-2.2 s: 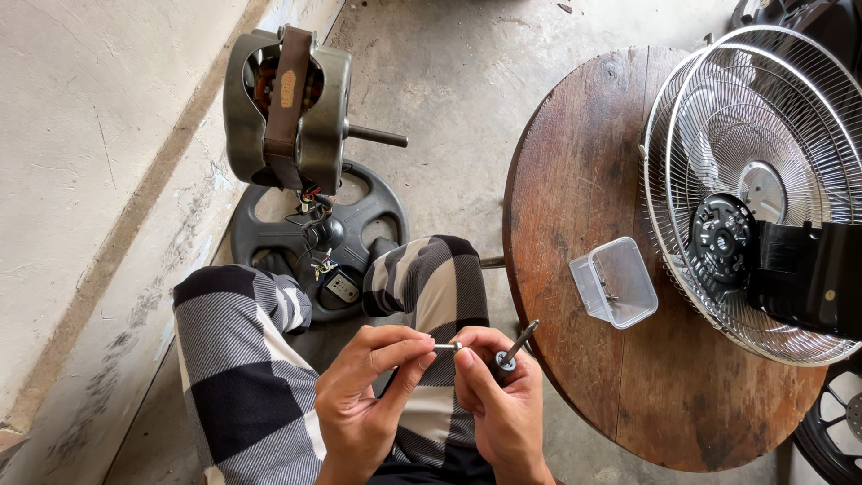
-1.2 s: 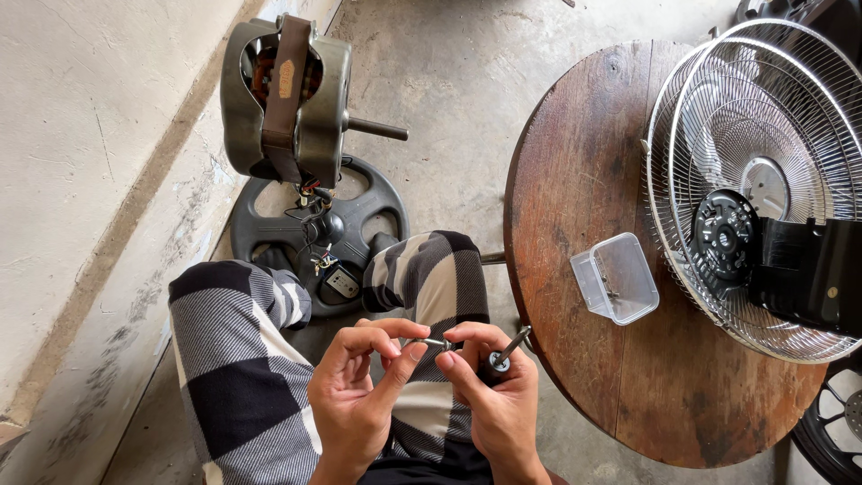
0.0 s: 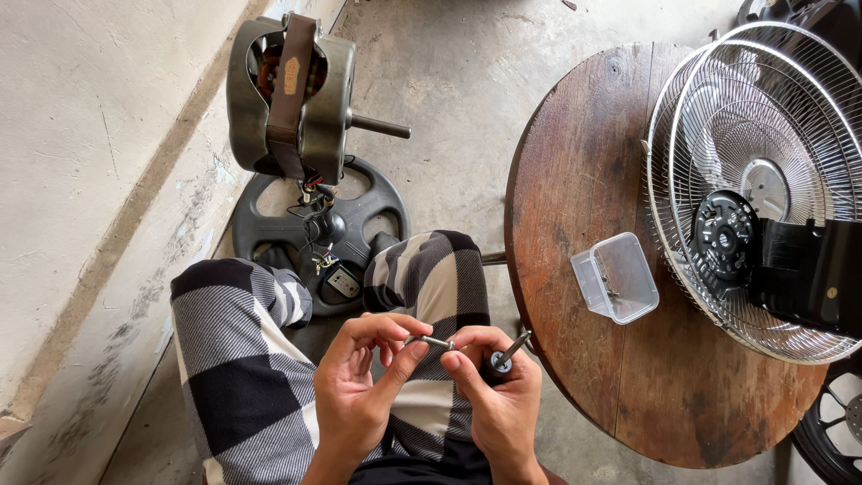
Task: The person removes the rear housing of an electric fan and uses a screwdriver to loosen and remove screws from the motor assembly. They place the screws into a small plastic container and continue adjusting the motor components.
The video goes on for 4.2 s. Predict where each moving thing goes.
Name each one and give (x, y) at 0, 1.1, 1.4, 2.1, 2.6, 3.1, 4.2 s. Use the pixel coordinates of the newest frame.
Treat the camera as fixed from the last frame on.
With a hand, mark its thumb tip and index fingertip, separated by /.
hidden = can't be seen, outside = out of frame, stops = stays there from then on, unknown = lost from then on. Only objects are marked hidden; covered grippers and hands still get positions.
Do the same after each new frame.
black-handled screwdriver: (504, 358) (506, 363) (519, 364) (577, 370) (626, 371) (658, 358) (645, 319)
silver bolt with nut: (436, 341) (442, 340) (455, 341) (520, 340) (580, 333) (611, 309) (613, 278)
left hand: (420, 351)/(401, 338) (426, 346)/(408, 329) (441, 358)/(422, 329) (508, 347)/(496, 322) (577, 341)/(570, 317) (614, 305)/(610, 288) (602, 267)/(603, 252)
right hand: (449, 356)/(454, 344) (447, 353)/(455, 337) (461, 354)/(468, 339) (523, 353)/(529, 339) (582, 348)/(583, 335) (621, 335)/(621, 324) (617, 292)/(631, 282)

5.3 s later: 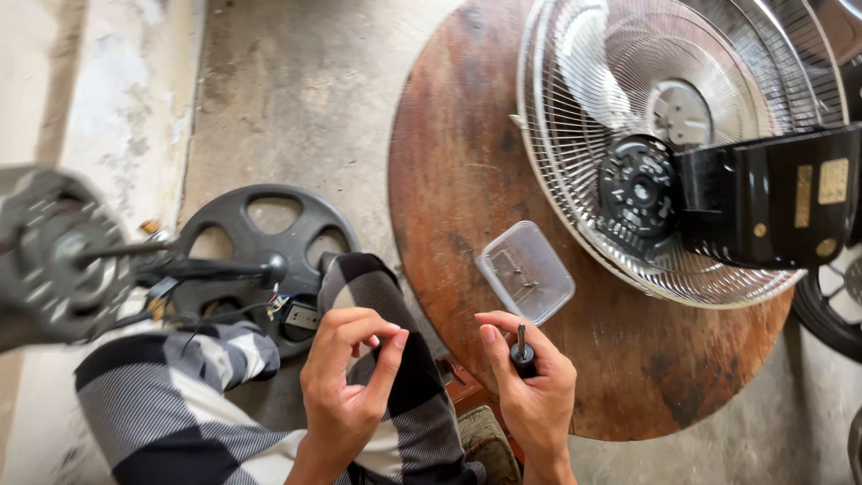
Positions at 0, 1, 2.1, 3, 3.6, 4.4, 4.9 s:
black-handled screwdriver: (523, 354) (287, 361) (264, 211) (217, 260) (222, 275) (199, 355) (131, 385)
metal fan motor: (51, 256) (51, 256) (27, 248) (37, 261) (24, 269) outside outside
left hand: (400, 336)/(388, 330) (52, 353)/outside outside (88, 364)/(38, 358) (10, 338)/outside (173, 410)/(128, 396) (149, 418)/(123, 385)
right hand: (487, 331)/(484, 318) (249, 367)/(249, 342) (241, 223)/(244, 201) (184, 279)/(187, 212) (184, 288)/(195, 237) (208, 345)/(195, 318) (138, 382)/(126, 357)

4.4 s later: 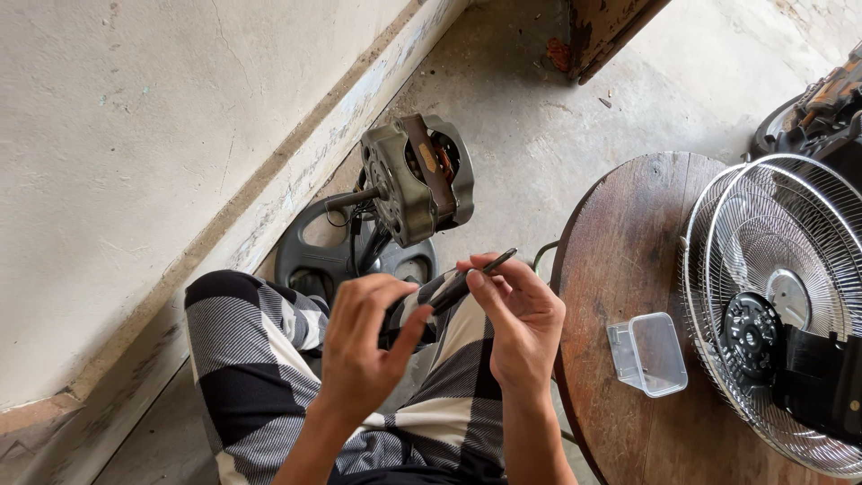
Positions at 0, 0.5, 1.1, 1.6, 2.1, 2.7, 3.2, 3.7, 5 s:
black-handled screwdriver: (463, 283) (417, 281) (349, 250) (350, 237) (349, 213) (347, 205) (350, 208) (347, 218) (326, 215)
metal fan motor: (419, 179) (419, 179) (413, 177) (410, 174) (408, 171) (408, 168) (408, 166) (404, 166) (405, 173)
left hand: (428, 312)/(407, 288) (406, 310)/(398, 279) (341, 277)/(326, 248) (343, 266)/(330, 236) (351, 238)/(337, 205) (348, 227)/(337, 209) (346, 217)/(339, 215) (355, 244)/(338, 216) (324, 241)/(324, 217)
right hand: (474, 279)/(477, 257) (441, 280)/(434, 261) (457, 219)/(458, 196) (452, 213)/(452, 194) (447, 207)/(445, 190) (443, 198)/(444, 183) (444, 199)/(444, 184) (444, 200)/(445, 180) (435, 213)/(436, 197)

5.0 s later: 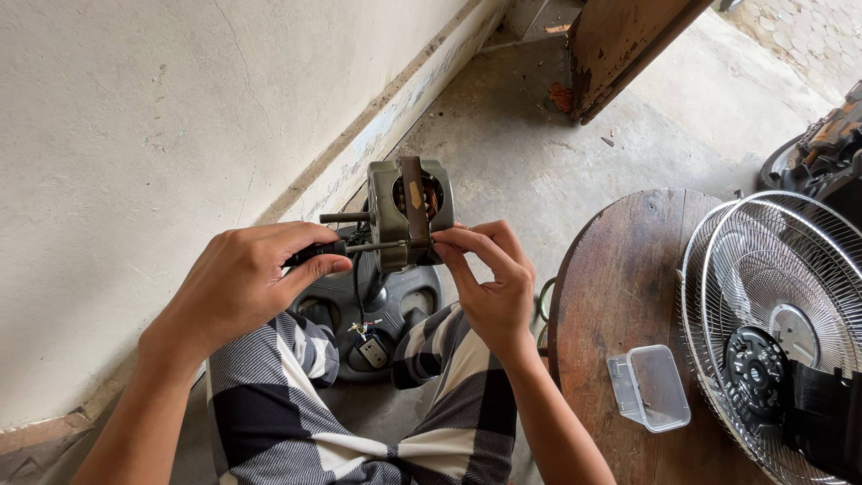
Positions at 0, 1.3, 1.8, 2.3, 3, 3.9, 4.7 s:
black-handled screwdriver: (337, 248) (349, 248) (348, 243) (346, 243) (346, 242) (358, 239) (355, 241)
left hand: (334, 272)/(334, 250) (366, 274)/(348, 249) (363, 261)/(342, 265) (364, 264)/(345, 235) (363, 270)/(347, 246) (366, 261)/(357, 243) (372, 267)/(357, 234)
right hand: (439, 246)/(439, 231) (450, 239)/(446, 228) (447, 239)/(445, 228) (446, 236)/(445, 225) (451, 235)/(446, 226) stops

